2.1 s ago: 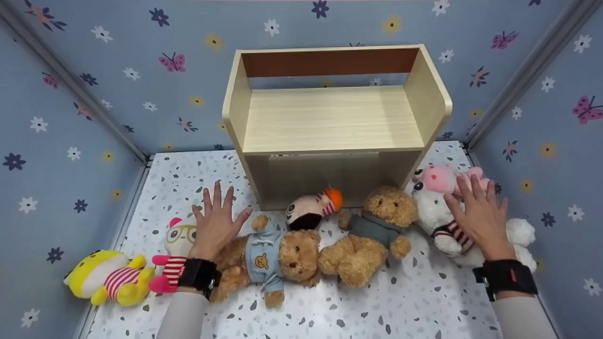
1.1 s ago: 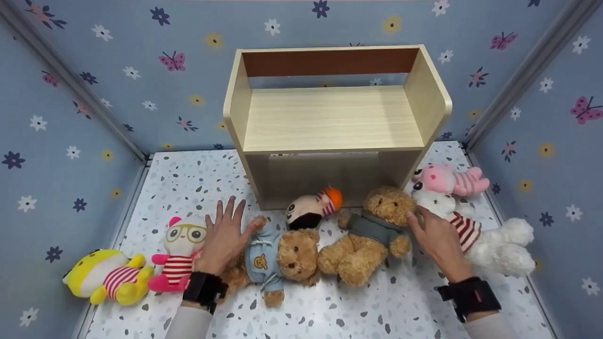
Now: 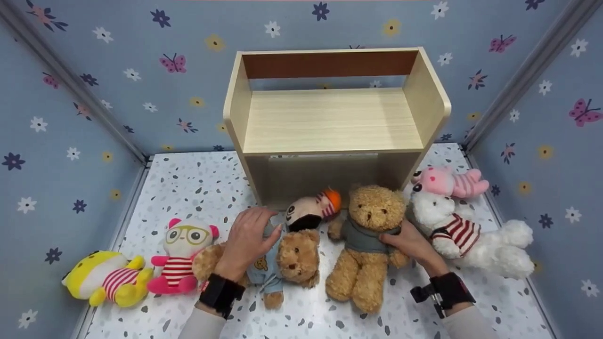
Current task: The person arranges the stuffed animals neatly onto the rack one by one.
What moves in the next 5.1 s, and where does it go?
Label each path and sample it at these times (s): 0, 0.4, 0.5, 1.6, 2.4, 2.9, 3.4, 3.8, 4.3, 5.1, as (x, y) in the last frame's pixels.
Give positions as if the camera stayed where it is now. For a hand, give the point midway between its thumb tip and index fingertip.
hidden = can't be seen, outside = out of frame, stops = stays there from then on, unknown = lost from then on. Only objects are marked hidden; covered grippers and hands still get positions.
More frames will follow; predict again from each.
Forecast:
brown teddy bear in dark green shirt: (367, 239) (374, 223) (373, 220) (358, 205) (355, 203) (361, 193) (361, 178) stops
left hand: (272, 215) (296, 206) (304, 203) (337, 193) (331, 189) (331, 186) (334, 190) (334, 198) (341, 208) (356, 211)
right hand: (375, 215) (381, 199) (379, 194) (367, 181) (355, 206) (366, 191) (366, 172) (366, 171) (363, 177) (363, 199)

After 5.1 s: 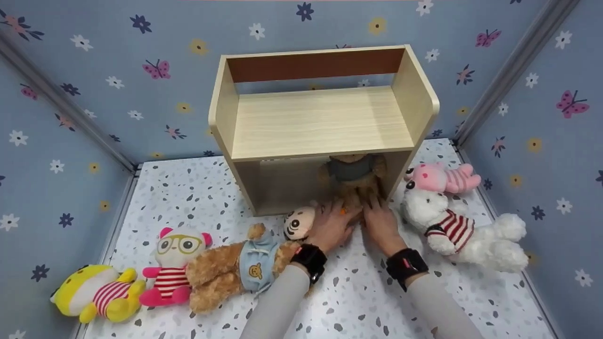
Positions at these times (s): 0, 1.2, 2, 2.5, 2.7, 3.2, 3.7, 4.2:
white teddy bear in striped sweater: (453, 231) (453, 231) (450, 233) (443, 238) (443, 238) (436, 242) (426, 240) (385, 233)
cartoon boy doll with orange shorts: (307, 222) (307, 225) (317, 227) (318, 231) (320, 235) (321, 242) (323, 246) (325, 250)
left hand: (350, 211) (344, 231) (320, 227) (316, 231) (316, 232) (318, 235) (319, 237) (322, 238)
right hand: (356, 199) (432, 195) (444, 211) (439, 224) (439, 224) (433, 233) (424, 227) (381, 219)

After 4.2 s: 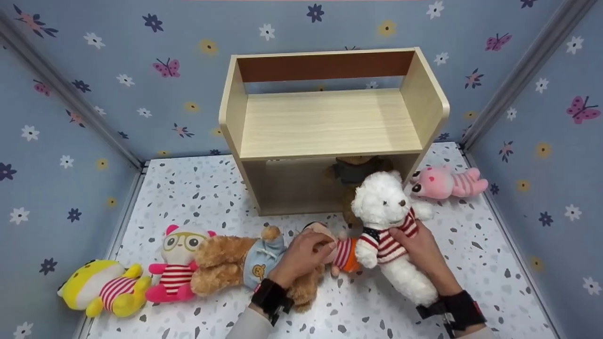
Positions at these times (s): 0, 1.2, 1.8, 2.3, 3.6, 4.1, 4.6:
white teddy bear in striped sweater: (391, 235) (335, 213) (320, 207) (303, 194) (310, 178) (310, 176) (321, 179)
left hand: (328, 239) (325, 212) (314, 209) (299, 196) (298, 179) (297, 176) (308, 182)
right hand: (386, 222) (342, 208) (339, 205) (350, 200) stops

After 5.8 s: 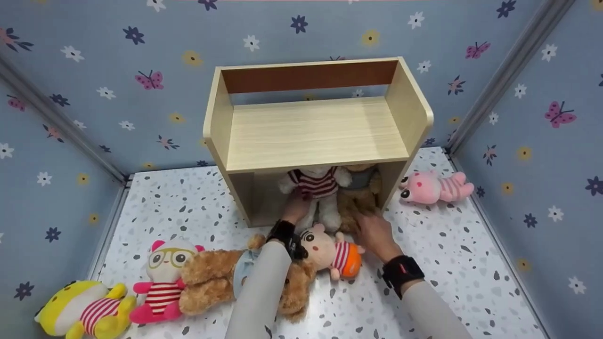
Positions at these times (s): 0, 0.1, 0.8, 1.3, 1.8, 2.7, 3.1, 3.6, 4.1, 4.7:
white teddy bear in striped sweater: (315, 184) (314, 184) (303, 189) stops
brown teddy bear in light blue hoodie: (244, 272) (244, 272) (244, 272) (244, 272) (244, 272) (248, 284) (247, 282) (252, 268) (271, 254) (278, 251)
cartoon boy doll with orange shorts: (331, 253) (331, 253) (331, 253) (331, 253) (331, 253) (331, 253) (331, 253) (331, 253) (331, 253) (329, 269)
left hand: (302, 184) (301, 184) (292, 192) (290, 195) (286, 207) (256, 252) (248, 253) (239, 243) (251, 224) (251, 224)
right hand: (341, 209) (341, 209) (340, 210) (342, 213) (336, 230) (336, 234) (337, 234) (334, 232) (327, 226) (312, 244)

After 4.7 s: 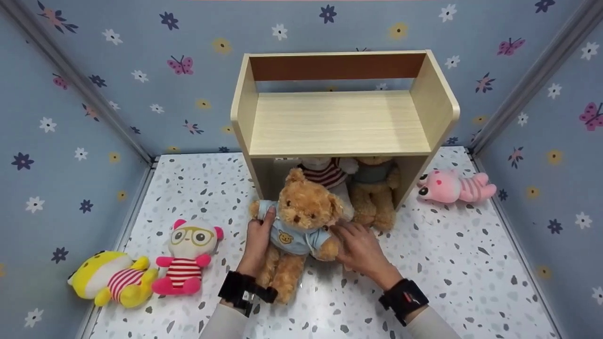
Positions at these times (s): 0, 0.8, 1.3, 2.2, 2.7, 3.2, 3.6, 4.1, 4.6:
white teddy bear in striped sweater: (325, 174) (325, 174) (325, 174) (325, 174) (325, 174) (325, 174) (324, 174) (329, 178) (341, 178)
brown teddy bear in light blue hoodie: (294, 235) (292, 235) (292, 234) (302, 234) (303, 236) (293, 233) (287, 231) (282, 229) (298, 198)
cartoon boy doll with orange shorts: (345, 252) (382, 250) (416, 247) (423, 252) stops
left hand: (268, 209) (267, 207) (267, 209) (275, 208) (279, 216) (282, 222) (273, 222) (270, 220) (288, 188)
right hand: (326, 233) (370, 244) (406, 239) (336, 227) (320, 221) (317, 212) (317, 190) (320, 192) (331, 202)

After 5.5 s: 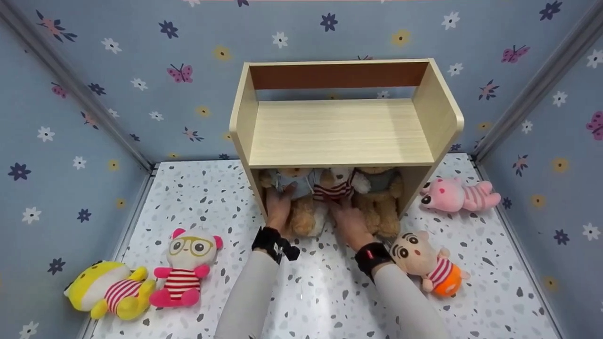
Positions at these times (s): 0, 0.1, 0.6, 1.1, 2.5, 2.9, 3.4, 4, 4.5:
pink panda plush with yellow glasses: (186, 267) (186, 267) (186, 267) (186, 267) (186, 267) (186, 267) (188, 265) (187, 264) (200, 254)
left hand: (275, 172) (275, 175) (281, 184) (301, 199) (291, 224) (238, 222) (195, 235) (186, 242) (196, 234)
right hand: (326, 204) (326, 204) (327, 205) (327, 205) (325, 204) (335, 204) (347, 215) (353, 221) (352, 222)

